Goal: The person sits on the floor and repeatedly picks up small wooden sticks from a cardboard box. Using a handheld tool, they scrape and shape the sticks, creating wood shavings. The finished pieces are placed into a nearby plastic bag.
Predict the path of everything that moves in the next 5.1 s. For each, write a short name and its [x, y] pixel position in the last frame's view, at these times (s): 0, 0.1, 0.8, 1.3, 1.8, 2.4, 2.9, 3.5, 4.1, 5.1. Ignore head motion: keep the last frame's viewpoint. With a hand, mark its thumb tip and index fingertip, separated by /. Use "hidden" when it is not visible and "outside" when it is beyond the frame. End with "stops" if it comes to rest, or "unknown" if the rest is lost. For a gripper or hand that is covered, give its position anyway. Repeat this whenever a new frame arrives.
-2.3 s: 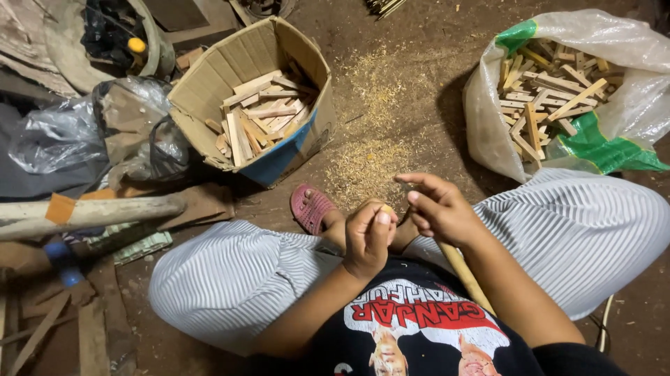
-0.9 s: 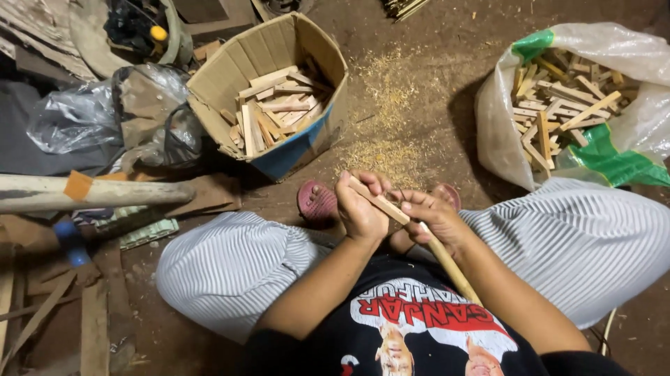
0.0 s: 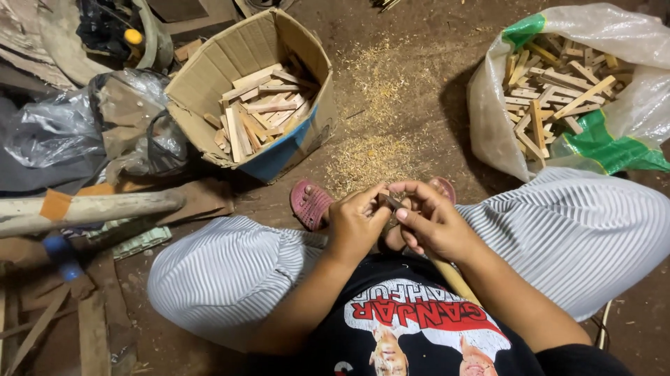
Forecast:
carving knife with long wooden handle: [435, 259] [435, 261] [433, 265] [450, 256] [433, 259] [438, 245] [439, 244] [455, 244] [508, 229] [506, 218]
small flat wooden stick: [381, 206] [380, 209] [380, 211] [384, 210] [384, 206] [381, 194] [383, 199] [390, 204] [417, 186] [552, 83]
left hand: [383, 208]/[383, 184] [385, 214]/[380, 188] [385, 216]/[385, 204] [396, 217]/[390, 201] [384, 207]/[383, 200] [376, 189]/[386, 193] [375, 184]/[388, 210] [383, 191]/[396, 211] [432, 160]/[447, 187] [287, 128]/[280, 114]
right hand: [400, 216]/[392, 188] [398, 220]/[390, 193] [397, 225]/[390, 199] [413, 203]/[402, 185] [398, 218]/[387, 192] [406, 201]/[394, 175] [406, 200]/[396, 173] [421, 191]/[409, 172] [489, 173]/[482, 150] [489, 163]/[480, 143]

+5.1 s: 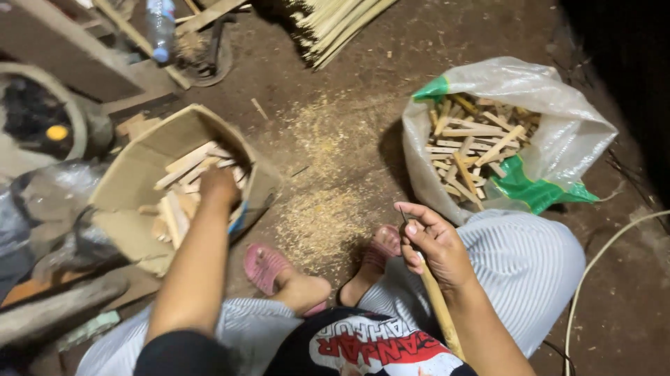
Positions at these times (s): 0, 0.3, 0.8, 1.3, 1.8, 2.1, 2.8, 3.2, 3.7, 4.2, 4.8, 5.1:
carving knife with long wooden handle: [429, 282] [416, 283] [417, 291] [367, 317] [361, 327] [362, 326] [370, 318] [364, 325] [407, 304] [367, 333] [366, 324] [367, 322]
small flat wooden stick: hidden hidden hidden [283, 261] [303, 265] [300, 269] [305, 264] [308, 270] [312, 285] [299, 269] [309, 268] [311, 264]
left hand: [237, 188]/[229, 174] [230, 170]/[225, 169] [227, 165]/[225, 161] [281, 260]/[274, 252] [305, 272]/[302, 255] [306, 274]/[304, 262] [308, 269]/[305, 259] [312, 276]/[312, 269] [312, 283]/[307, 274] [293, 271]/[301, 250] [308, 266]/[310, 263] [312, 264]/[311, 260]
right hand: [407, 228]/[399, 207] [391, 230]/[385, 210] [390, 235]/[383, 214] [322, 266]/[312, 235] [316, 281]/[308, 252] [322, 281]/[309, 257] [334, 273]/[323, 244] [325, 282]/[314, 260] [374, 247]/[363, 229] [326, 286]/[316, 254] [325, 280]/[313, 258] [331, 278]/[320, 250]

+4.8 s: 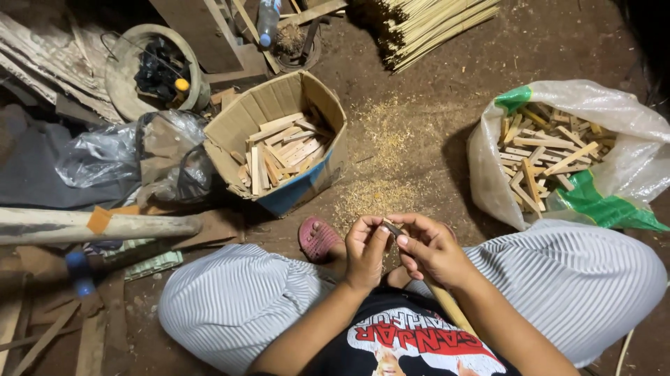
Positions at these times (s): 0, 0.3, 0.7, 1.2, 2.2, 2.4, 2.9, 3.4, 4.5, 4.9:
carving knife with long wooden handle: [434, 286] [436, 284] [447, 270] [430, 279] [440, 280] [438, 280] [429, 287] [444, 275] [436, 286] [431, 284]
small flat wooden stick: [384, 229] [391, 223] [380, 231] [384, 223] [389, 223] [387, 223] [374, 231] [367, 238] [381, 223] [383, 227]
left hand: [385, 226]/[385, 225] [392, 222]/[390, 219] [371, 210]/[385, 207] [383, 221]/[385, 217] [387, 220]/[394, 220] [383, 222]/[392, 226] [367, 228]/[379, 232] [364, 227]/[386, 249] [386, 233]/[391, 217] [387, 239]/[389, 237]
right hand: [399, 241]/[390, 221] [406, 238]/[398, 214] [420, 222]/[413, 203] [399, 237]/[391, 212] [409, 235]/[398, 216] [407, 237]/[396, 217] [395, 246]/[386, 220] [413, 228]/[406, 210] [401, 238]/[394, 214] [396, 239]/[387, 219]

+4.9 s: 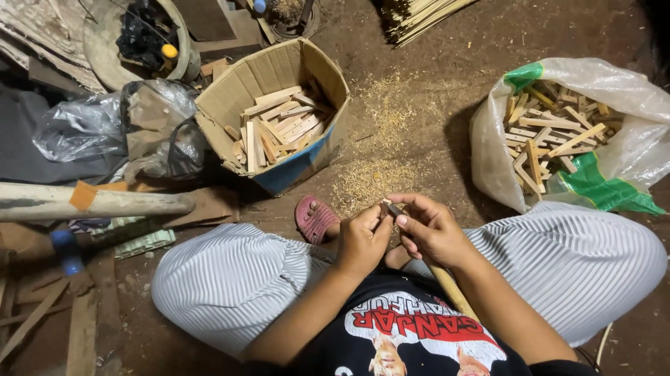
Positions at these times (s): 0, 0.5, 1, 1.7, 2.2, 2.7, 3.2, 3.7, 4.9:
carving knife with long wooden handle: [433, 265] [432, 266] [434, 266] [445, 261] [430, 268] [427, 269] [429, 271] [473, 265] [503, 233]
small flat wooden stick: [385, 207] [380, 206] [380, 214] [389, 218] [382, 213] [378, 220] [377, 238] [375, 241] [554, 191]
left hand: [389, 219]/[391, 218] [376, 204]/[381, 197] [380, 209]/[385, 213] [388, 215]/[394, 218] [372, 208]/[383, 213] [365, 205]/[377, 222] [373, 198]/[389, 220] [376, 208]/[386, 233] [302, 137]/[294, 123]
right hand: [399, 220]/[389, 199] [402, 220]/[392, 195] [398, 219]/[388, 203] [411, 208]/[404, 192] [396, 224]/[386, 202] [395, 228]/[386, 202] [399, 231]/[389, 202] [444, 201]/[440, 180] [496, 177]/[481, 155]

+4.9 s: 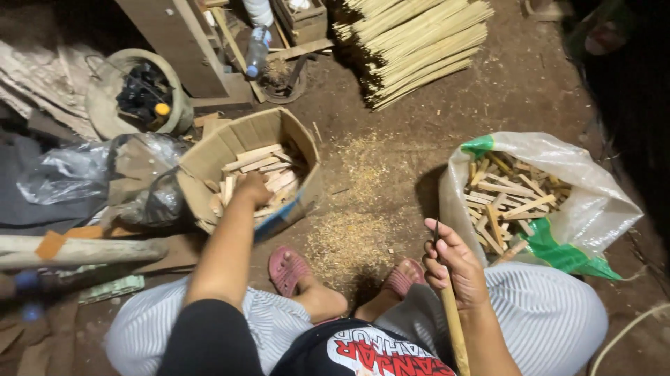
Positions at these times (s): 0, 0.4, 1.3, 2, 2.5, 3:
carving knife with long wooden handle: [448, 299] [428, 304] [428, 317] [404, 321] [391, 329] [400, 334]
small flat wooden stick: hidden hidden hidden [315, 270] [354, 268] [348, 285]
left hand: [277, 191]/[271, 177] [279, 215]/[276, 205] [267, 183]/[264, 174] [312, 268]/[322, 275] [356, 276]/[356, 270] [351, 282]/[345, 264]
right hand: [441, 244]/[429, 222] [414, 246]/[405, 228] [412, 256]/[402, 239] [381, 264]/[373, 248] [363, 281]/[360, 261] [373, 276]/[368, 256]

